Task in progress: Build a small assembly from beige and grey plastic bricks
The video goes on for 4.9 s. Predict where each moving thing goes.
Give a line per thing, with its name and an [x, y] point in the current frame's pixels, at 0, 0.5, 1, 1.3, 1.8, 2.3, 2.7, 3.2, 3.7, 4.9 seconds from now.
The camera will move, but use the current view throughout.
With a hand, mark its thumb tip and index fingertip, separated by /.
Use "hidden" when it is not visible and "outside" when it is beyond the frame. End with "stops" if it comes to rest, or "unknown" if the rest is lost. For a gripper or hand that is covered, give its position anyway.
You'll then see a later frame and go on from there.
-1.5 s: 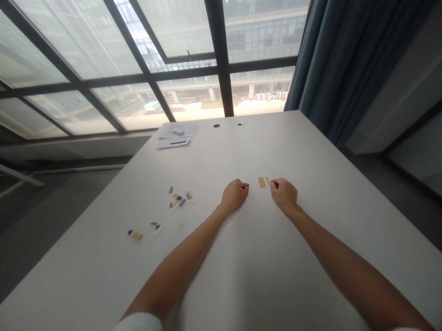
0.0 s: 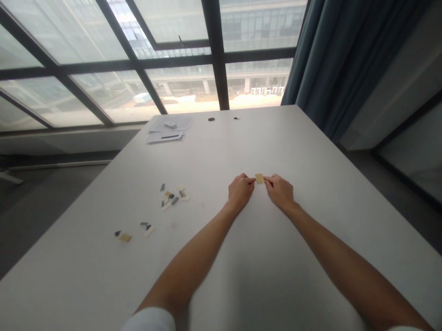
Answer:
right hand: [267, 181]/[263, 178] [267, 181]/[263, 179] [266, 181]/[263, 178] [266, 181]/[263, 178] [267, 181]/[263, 178] [266, 180]/[263, 178] [267, 180]/[263, 179] [267, 179]/[264, 178] [267, 179]/[264, 177] [271, 182]/[270, 185]

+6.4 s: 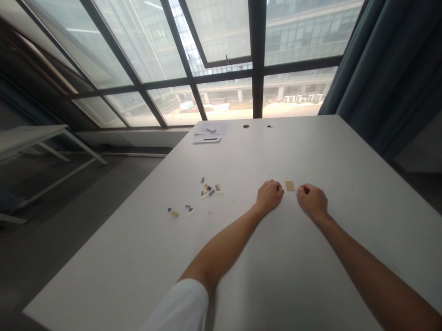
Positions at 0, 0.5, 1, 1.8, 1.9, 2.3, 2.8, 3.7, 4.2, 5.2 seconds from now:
small cream brick: [218, 187] [218, 187] [218, 187] [218, 187] [218, 187] [218, 187] [224, 177] [275, 194] stops
left hand: [280, 188]/[281, 190] [279, 187]/[281, 189] [264, 172]/[269, 170] [209, 177]/[208, 175] [214, 180]/[212, 178] [218, 186]/[214, 185] [224, 178]/[222, 176] [277, 198]/[274, 194] stops
right hand: [301, 189]/[299, 192] [302, 189]/[300, 192] [303, 188]/[301, 191] [288, 199]/[284, 200] [288, 199]/[284, 200] [288, 198]/[283, 199] [287, 197]/[283, 198] [280, 200]/[277, 196] stops

